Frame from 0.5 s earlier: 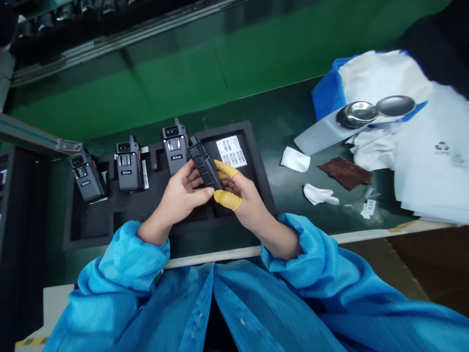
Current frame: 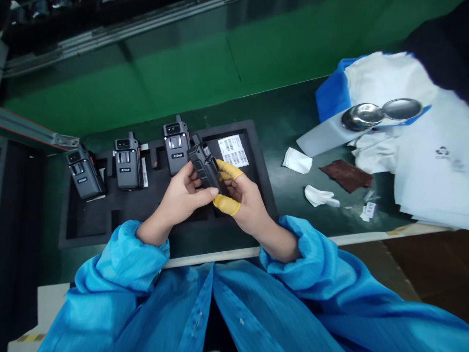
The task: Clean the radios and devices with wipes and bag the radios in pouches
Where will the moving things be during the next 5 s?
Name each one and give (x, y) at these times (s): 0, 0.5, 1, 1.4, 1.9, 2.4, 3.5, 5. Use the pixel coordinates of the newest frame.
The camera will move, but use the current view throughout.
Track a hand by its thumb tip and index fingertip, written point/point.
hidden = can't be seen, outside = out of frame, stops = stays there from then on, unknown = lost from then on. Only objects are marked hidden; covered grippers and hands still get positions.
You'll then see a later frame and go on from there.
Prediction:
black handheld radio: (206, 168) (206, 167) (203, 171) (207, 171) (210, 169) (212, 165) (223, 145) (235, 144)
small white wipe: (321, 197) (321, 197) (321, 197) (321, 197) (321, 197) (321, 197) (321, 197) (381, 98)
left hand: (221, 190)/(213, 168) (221, 187)/(214, 164) (218, 182)/(210, 165) (203, 171)/(216, 161) (210, 188)/(214, 157) (217, 190)/(211, 153) (225, 220)/(225, 201) (258, 153)/(242, 108)
right hand: (209, 196)/(212, 162) (208, 198)/(209, 162) (200, 209)/(204, 161) (203, 207)/(209, 161) (206, 205)/(211, 161) (212, 199)/(210, 163) (228, 168)/(234, 146) (397, 114)/(363, 116)

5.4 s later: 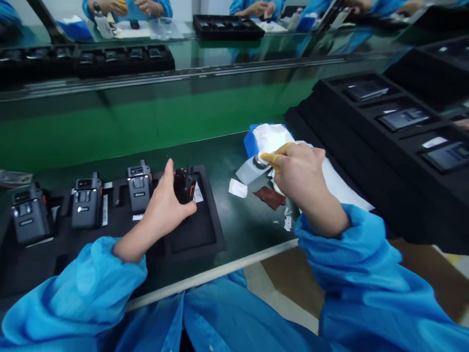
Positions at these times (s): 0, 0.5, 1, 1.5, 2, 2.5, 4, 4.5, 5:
black handheld radio: (184, 186) (186, 226) (183, 232) (184, 228) (182, 230) (179, 234) (182, 228) (182, 182) (181, 179)
small white wipe: (261, 157) (177, 217) (169, 221) (181, 217) (191, 203) (169, 229) (208, 191) (214, 190) (213, 190)
left hand: (192, 201)/(171, 159) (184, 235)/(187, 205) (185, 237)/(187, 209) (184, 236)/(187, 209) (182, 236)/(186, 211) (186, 240)/(186, 212) (186, 235)/(188, 209) (193, 170)/(171, 138) (157, 183)/(131, 158)
right hand: (273, 162)/(265, 167) (207, 215)/(185, 216) (201, 218)/(188, 225) (206, 214)/(192, 222) (212, 209)/(204, 220) (197, 227)/(183, 236) (225, 200)/(211, 198) (225, 197)/(212, 193) (222, 195)/(214, 194)

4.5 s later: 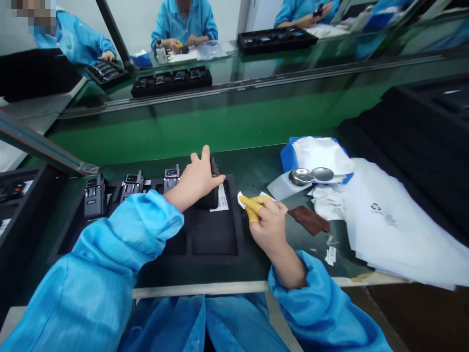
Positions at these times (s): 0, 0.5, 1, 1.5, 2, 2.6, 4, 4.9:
black handheld radio: (171, 178) (177, 188) (170, 218) (167, 228) (170, 226) (170, 226) (171, 229) (170, 191)
small white wipe: (241, 199) (241, 199) (203, 203) (165, 218) (171, 214) (180, 218) (168, 225) (201, 212)
left hand: (222, 177)/(205, 146) (187, 185)/(169, 161) (173, 231)/(177, 204) (171, 237)/(177, 210) (170, 237)/(177, 212) (170, 237)/(177, 211) (172, 238)/(179, 212) (179, 202)/(164, 173)
right hand: (253, 209)/(239, 203) (250, 207)/(240, 204) (217, 208)/(200, 202) (186, 219)/(166, 226) (191, 215)/(170, 218) (202, 217)/(187, 224) (192, 223)/(165, 228) (220, 217)/(206, 220)

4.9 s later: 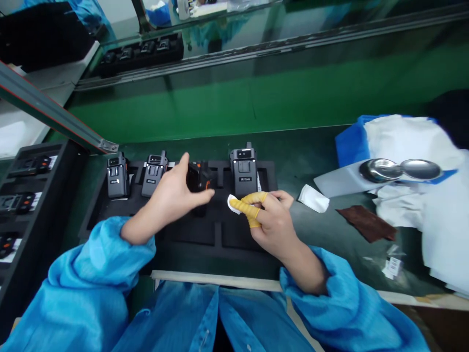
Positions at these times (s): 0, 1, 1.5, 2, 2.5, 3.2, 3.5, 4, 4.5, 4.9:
black handheld radio: (154, 174) (154, 186) (160, 213) (160, 214) (158, 215) (158, 215) (154, 182) (148, 173) stops
black handheld radio: (118, 177) (118, 177) (118, 177) (118, 177) (118, 177) (118, 177) (118, 177) (114, 171) (112, 181) (120, 207)
small white wipe: (232, 203) (227, 200) (151, 203) (164, 201) (165, 204) (193, 201) (205, 208) (205, 208) (203, 209) (129, 200)
left hand: (208, 191)/(190, 156) (166, 194)/(151, 166) (163, 222)/(163, 192) (162, 224)/(163, 193) (162, 224)/(161, 195) (164, 224)/(161, 196) (163, 191)/(150, 170) (143, 165)/(126, 153) (126, 191)/(112, 172) (120, 218)/(113, 193)
right hand: (255, 211)/(238, 213) (244, 203)/(227, 203) (178, 206)/(147, 205) (186, 206)/(154, 204) (189, 205)/(162, 209) (213, 209)/(201, 213) (222, 218)/(211, 220) (221, 217)/(211, 219) (218, 215)/(203, 215) (145, 203)/(125, 204)

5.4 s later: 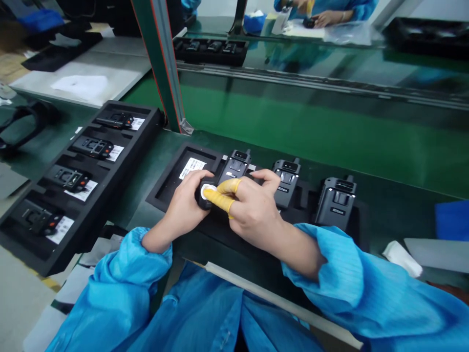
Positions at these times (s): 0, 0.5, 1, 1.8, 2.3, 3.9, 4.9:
black handheld radio: (205, 194) (199, 191) (201, 189) (201, 185) (204, 187) (204, 190) (214, 161)
small white wipe: (207, 192) (199, 182) (204, 178) (202, 169) (207, 170) (217, 184) outside
left hand: (204, 200)/(213, 177) (202, 199)/(209, 176) (201, 198)/(210, 174) (206, 190)/(210, 173) (204, 196)/(209, 173) (204, 198)/(213, 174) (281, 265)/(287, 251)
right hand: (232, 197)/(209, 197) (220, 189)/(200, 191) (225, 183)/(208, 183) (216, 177)/(210, 185) (223, 176)/(209, 176) (241, 188)/(222, 191) outside

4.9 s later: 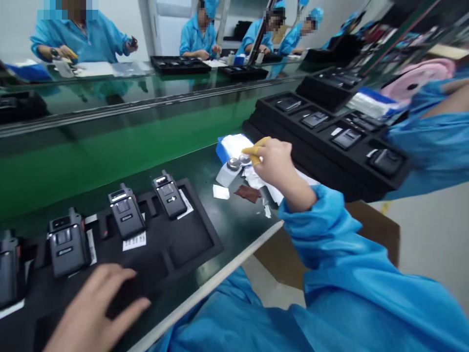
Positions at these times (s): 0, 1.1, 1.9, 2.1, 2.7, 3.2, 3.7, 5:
small white wipe: (244, 154) (161, 183) (182, 176) (172, 176) (180, 172) (183, 176) (171, 204) hidden
left hand: (148, 295)/(146, 277) (205, 249)/(186, 222) (194, 242)/(186, 222) (194, 243)/(186, 222) (193, 244)/(187, 223) (193, 244)/(187, 222) (195, 244)/(188, 223) (153, 259)/(145, 240)
right hand: (253, 155)/(244, 154) (170, 183)/(171, 189) (190, 174)/(190, 184) (182, 176)/(180, 182) (185, 173)/(183, 181) (194, 177)/(189, 183) (183, 205)/(182, 211) unknown

